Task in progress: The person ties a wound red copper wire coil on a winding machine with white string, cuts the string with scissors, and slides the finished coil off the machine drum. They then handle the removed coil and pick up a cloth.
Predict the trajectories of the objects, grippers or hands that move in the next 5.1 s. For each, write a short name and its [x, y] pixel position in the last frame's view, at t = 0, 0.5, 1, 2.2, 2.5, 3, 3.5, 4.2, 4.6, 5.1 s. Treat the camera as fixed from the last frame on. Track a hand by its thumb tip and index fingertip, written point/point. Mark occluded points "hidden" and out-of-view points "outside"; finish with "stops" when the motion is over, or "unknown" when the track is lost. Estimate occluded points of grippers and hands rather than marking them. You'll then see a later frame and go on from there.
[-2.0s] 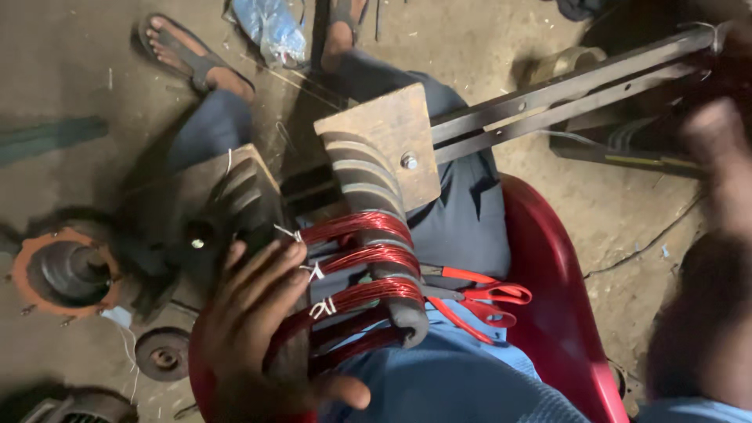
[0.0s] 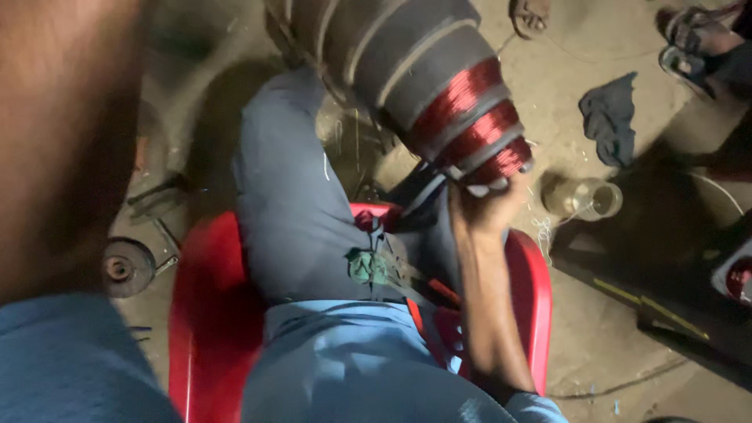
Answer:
red copper wire coil: [476, 123] [477, 111] [455, 127] [453, 117] [453, 140] [442, 146] [441, 141] [446, 130] [454, 148] [472, 165]
stepped winding drum with wooden plate: [405, 53] [438, 11] [449, 11] [433, 18] stops
right hand: [532, 153]/[503, 125] [550, 167]/[540, 60] [448, 201]/[515, 71] [458, 199]/[486, 91] [466, 226]/[484, 104] [451, 230]/[473, 122] [457, 225]/[472, 117] [449, 199]/[473, 110] [449, 228]/[484, 131] [467, 234]/[504, 147]

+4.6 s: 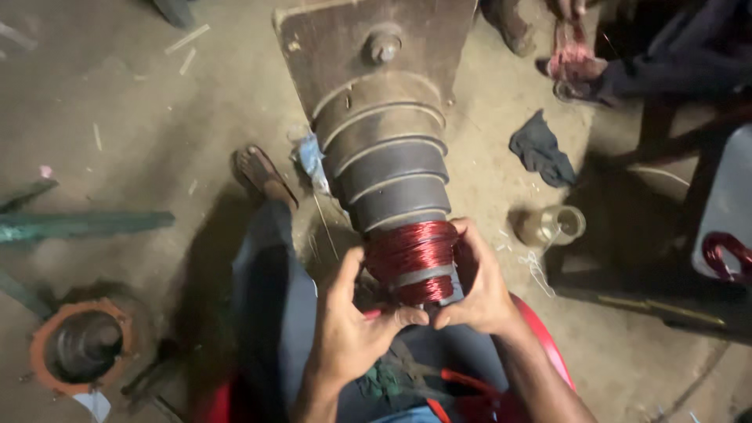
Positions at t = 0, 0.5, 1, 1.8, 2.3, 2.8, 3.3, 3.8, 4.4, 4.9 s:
red copper wire coil: [414, 258] [433, 269] [429, 274] [439, 298] [454, 304] [479, 287] [543, 366] [661, 191] [588, 196] [572, 198]
stepped winding drum with wooden plate: [390, 170] [390, 170] [390, 170] [390, 170] [390, 170] [419, 151] [401, 181] [400, 172] [407, 181] [405, 178]
left hand: [433, 314]/[395, 248] [445, 331]/[394, 249] [438, 305]/[391, 257] [432, 315]/[395, 290] [467, 337]/[425, 253] [529, 207]/[492, 186] [477, 209]/[472, 199] [570, 196]/[514, 134] [520, 204]/[526, 174] [513, 195]/[519, 180]
right hand: [436, 332]/[433, 230] [451, 336]/[454, 239] [443, 312]/[458, 249] [445, 314]/[464, 273] [460, 284]/[479, 287] [488, 270]/[504, 283] [545, 316]/[555, 332] [695, 189]/[680, 178] [584, 201]/[595, 197] [577, 245]/[542, 123]

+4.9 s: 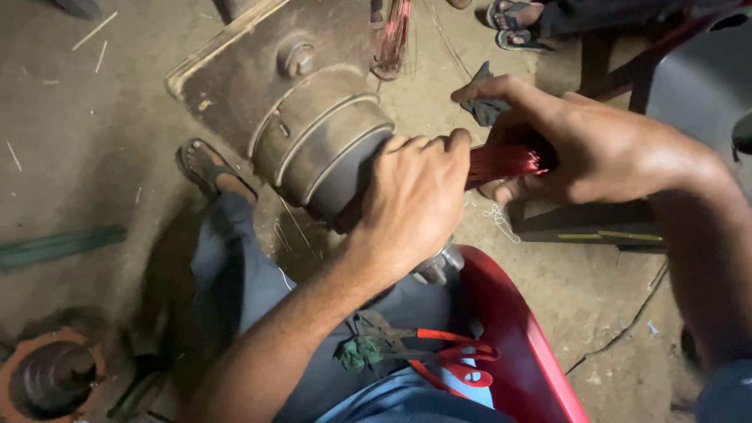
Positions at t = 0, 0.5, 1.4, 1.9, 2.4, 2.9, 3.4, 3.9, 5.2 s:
red copper wire coil: [503, 162] [498, 168] [485, 176] [490, 175] [495, 173] [516, 176] [516, 182] [512, 184] [495, 183]
stepped winding drum with wooden plate: [350, 165] [344, 169] [332, 167] [334, 164] [339, 166] [336, 166] [365, 151] [374, 148] [362, 148]
left hand: [452, 167]/[455, 152] [439, 177]/[480, 114] [431, 177]/[469, 106] [432, 179]/[481, 86] [437, 178]/[462, 97] [468, 192]/[465, 174] [514, 221]/[460, 193] [508, 218]/[470, 178] [464, 190]/[474, 122]
right hand: [512, 205]/[468, 95] [501, 182]/[504, 115] [480, 195]/[489, 128] [484, 196]/[497, 126] [481, 200]/[475, 142] [524, 190]/[477, 170] [545, 185]/[481, 174] [546, 188]/[483, 176] [485, 199]/[473, 161]

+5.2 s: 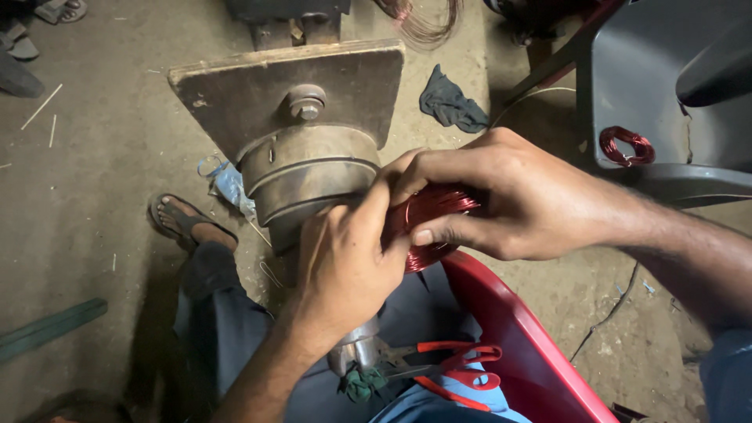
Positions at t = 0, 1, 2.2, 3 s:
red copper wire coil: [432, 221] [444, 189] [480, 172] [462, 207]
stepped winding drum with wooden plate: [311, 206] [318, 198] [349, 177] [358, 180]
left hand: [412, 226]/[406, 165] [414, 189]/[374, 87] [463, 169]/[452, 147] [421, 205]/[416, 185]
right hand: [421, 243]/[404, 210] [444, 202]/[412, 160] [518, 182]/[467, 172] [478, 200]/[417, 179]

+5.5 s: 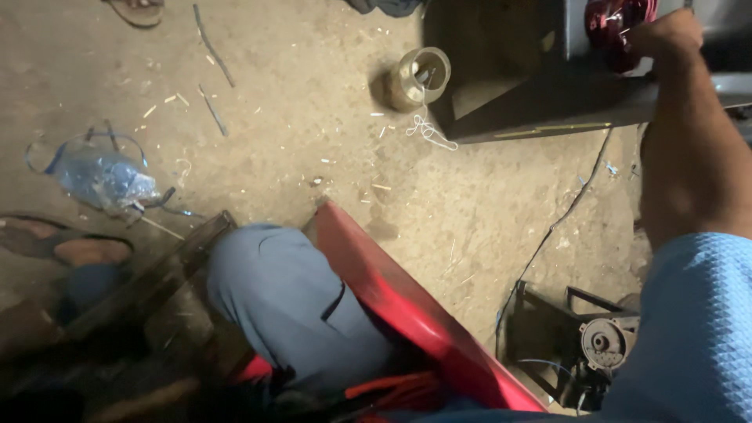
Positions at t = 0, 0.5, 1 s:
red copper wire coil: [617, 29] [629, 67] [709, 326]

